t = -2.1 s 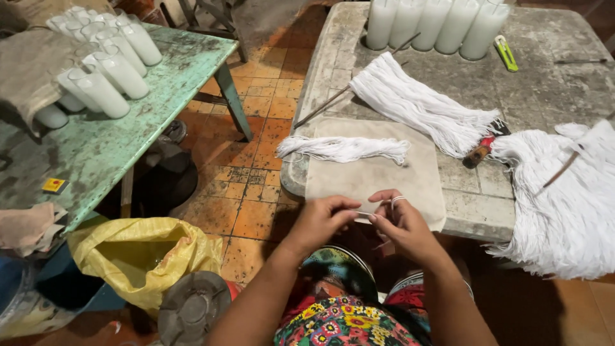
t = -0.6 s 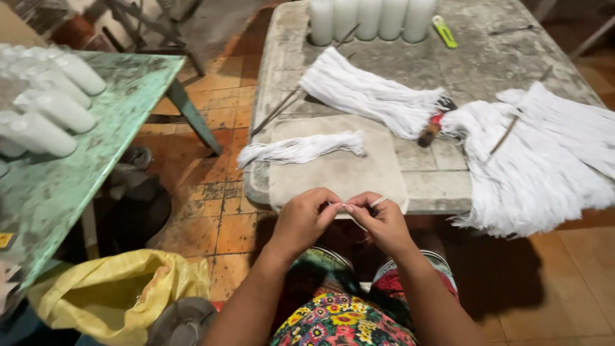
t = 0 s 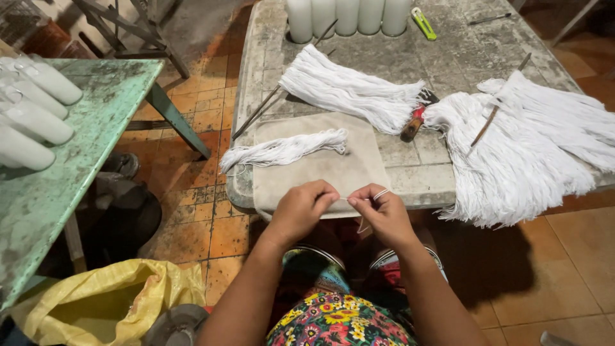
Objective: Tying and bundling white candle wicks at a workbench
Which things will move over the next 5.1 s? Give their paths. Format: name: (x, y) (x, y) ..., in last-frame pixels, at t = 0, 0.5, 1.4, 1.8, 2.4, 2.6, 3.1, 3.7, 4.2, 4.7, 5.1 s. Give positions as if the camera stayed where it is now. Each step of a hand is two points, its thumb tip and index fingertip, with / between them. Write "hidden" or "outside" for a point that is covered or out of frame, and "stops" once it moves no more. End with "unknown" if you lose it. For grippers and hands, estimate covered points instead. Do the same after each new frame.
looped white wick strands: (365, 204) (364, 213) (384, 202) (406, 187) (388, 195) (391, 189) (381, 177) (407, 143) (400, 168) stops
beige cloth mat: (317, 167) (317, 167) (317, 167) (325, 189) (301, 183) (301, 183) (301, 183) (301, 183) (306, 174) (315, 173) (315, 173)
thick straight bundle of white wicks: (350, 92) (350, 92) (350, 92) (336, 102) (303, 99) (348, 90) stops
left hand: (334, 196)/(335, 196) (353, 207)/(355, 202) (353, 187)/(351, 191) (358, 146)/(363, 131) (333, 94)/(328, 84) (331, 113)/(329, 88) (380, 183)/(386, 162) (319, 168)/(322, 162) (342, 217)/(340, 216) (351, 267)/(348, 265) (265, 250)/(254, 251)
right hand: (350, 204)/(350, 203) (353, 205)/(357, 209) (372, 193)/(370, 194) (400, 173)/(401, 173) (379, 181)/(377, 183) (372, 185)/(378, 164) (363, 185)/(355, 139) (374, 140)/(377, 133) (348, 135)/(349, 140) stops

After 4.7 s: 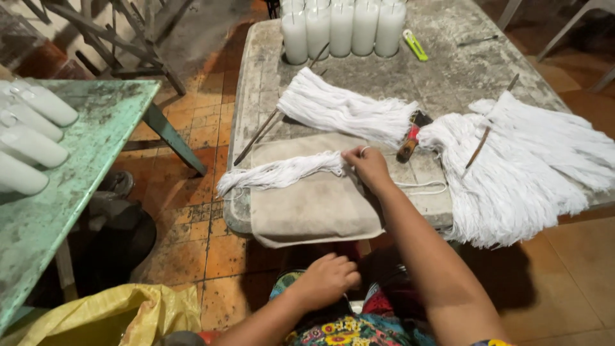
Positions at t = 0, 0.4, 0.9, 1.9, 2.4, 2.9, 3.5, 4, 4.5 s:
looped white wick strands: (402, 184) (400, 182) (407, 182) (377, 166) (404, 192) (398, 194) (398, 195) (433, 188) (356, 190)
left hand: (353, 285)/(350, 283) (266, 269)/(255, 270) (346, 170)/(326, 149) (346, 167)/(348, 171) (258, 191)/(259, 188) (259, 200)/(260, 193) (287, 204)/(281, 204) (256, 191)/(253, 191) (339, 188)/(339, 172)
right hand: (344, 155)/(346, 160) (344, 155)/(347, 158) (347, 155)/(347, 154) (364, 154)/(363, 154) (420, 159)/(423, 158) (426, 161)/(430, 159) (421, 162)/(425, 161) (457, 152)/(477, 140) (332, 186)/(342, 158)

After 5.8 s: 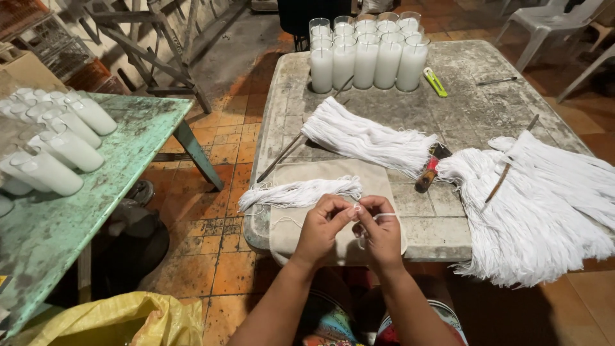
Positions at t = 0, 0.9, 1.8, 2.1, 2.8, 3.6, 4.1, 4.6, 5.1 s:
looped white wick strands: (370, 217) (361, 222) (412, 172) (401, 208) (397, 208) (400, 210) (518, 130) (403, 189) (389, 199)
left hand: (355, 211)/(354, 208) (356, 204)/(356, 200) (334, 186)/(335, 185) (339, 178)/(335, 177) (331, 170)/(332, 174) (335, 174)/(334, 176) (330, 171)/(331, 171) (334, 172)/(337, 172) (338, 185)/(356, 189)
right hand: (359, 209)/(361, 204) (372, 222)/(364, 231) (390, 162)/(388, 154) (346, 177)/(342, 168) (342, 180)/(342, 177) (344, 181)/(345, 178) (530, 111)/(520, 117) (377, 186)/(372, 171) (358, 206)/(361, 182)

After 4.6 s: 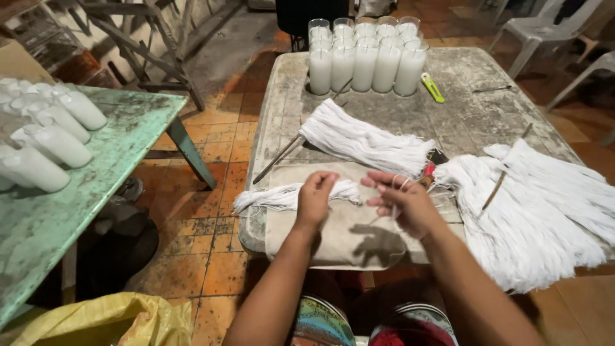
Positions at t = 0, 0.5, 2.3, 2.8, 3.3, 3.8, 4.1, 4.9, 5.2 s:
looped white wick strands: (404, 192) (388, 203) (543, 201) (400, 203) (435, 238) (433, 243) (433, 245) (434, 244) (456, 231)
left hand: (333, 173)/(336, 173) (337, 187)/(355, 191) (205, 155)/(210, 155) (353, 159)/(372, 154) (299, 203)/(294, 208) (293, 205)/(292, 203) (317, 212)/(314, 209) (297, 215)/(295, 215) (288, 209)/(284, 207)
right hand: (378, 189)/(372, 173) (357, 209)/(361, 184) (588, 144)/(585, 149) (374, 195)/(372, 192) (436, 205)/(437, 207) (459, 200)/(466, 208) (460, 200)/(463, 206) (461, 199)/(456, 209) (477, 191)/(481, 191)

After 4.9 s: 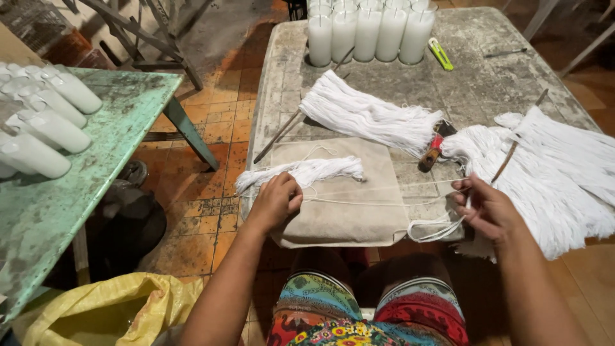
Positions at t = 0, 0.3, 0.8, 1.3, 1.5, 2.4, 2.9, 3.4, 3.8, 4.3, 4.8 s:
looped white wick strands: (440, 223) (463, 209) (386, 199) (375, 216) (374, 217) (396, 202) (375, 219) (428, 181) (453, 179) (395, 211) (424, 214)
left hand: (300, 197)/(297, 198) (289, 191)/(285, 190) (362, 194)/(365, 179) (367, 212)/(367, 204) (360, 201)/(360, 196) (365, 193)/(364, 188) (362, 193)/(362, 186) (360, 217)/(356, 218) (305, 205)/(300, 201) (277, 182)/(279, 181) (304, 193)/(300, 197)
right hand: (470, 175)/(464, 186) (486, 167)/(491, 167) (356, 197)/(357, 193) (354, 197)/(344, 202) (357, 198)/(355, 199) (370, 192)/(370, 189) (383, 199)/(361, 173) (488, 135)/(455, 118) (450, 166)/(448, 145) (341, 202)/(338, 199) (415, 176)/(416, 177)

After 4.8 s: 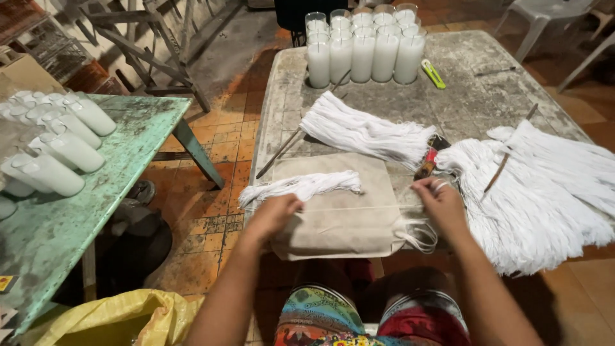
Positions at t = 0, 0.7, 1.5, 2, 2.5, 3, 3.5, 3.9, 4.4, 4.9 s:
looped white wick strands: (420, 223) (424, 226) (424, 226) (426, 227) (428, 221) (383, 199) (367, 212) (377, 198) (383, 200) (370, 209)
left hand: (304, 204)/(301, 209) (340, 227)/(336, 225) (306, 209)/(306, 209) (298, 198)/(298, 201) (275, 212)/(269, 211) (353, 203)/(354, 191) (358, 207)/(358, 199) (353, 198)/(353, 193) stops
right hand: (411, 187)/(412, 188) (440, 185)/(438, 193) (451, 178)/(456, 197) (471, 175)/(467, 194) (430, 180)/(431, 179) (356, 196)/(357, 192) (351, 202)/(351, 205) (361, 191)/(360, 191) (359, 194)/(360, 191) (382, 194)/(357, 183)

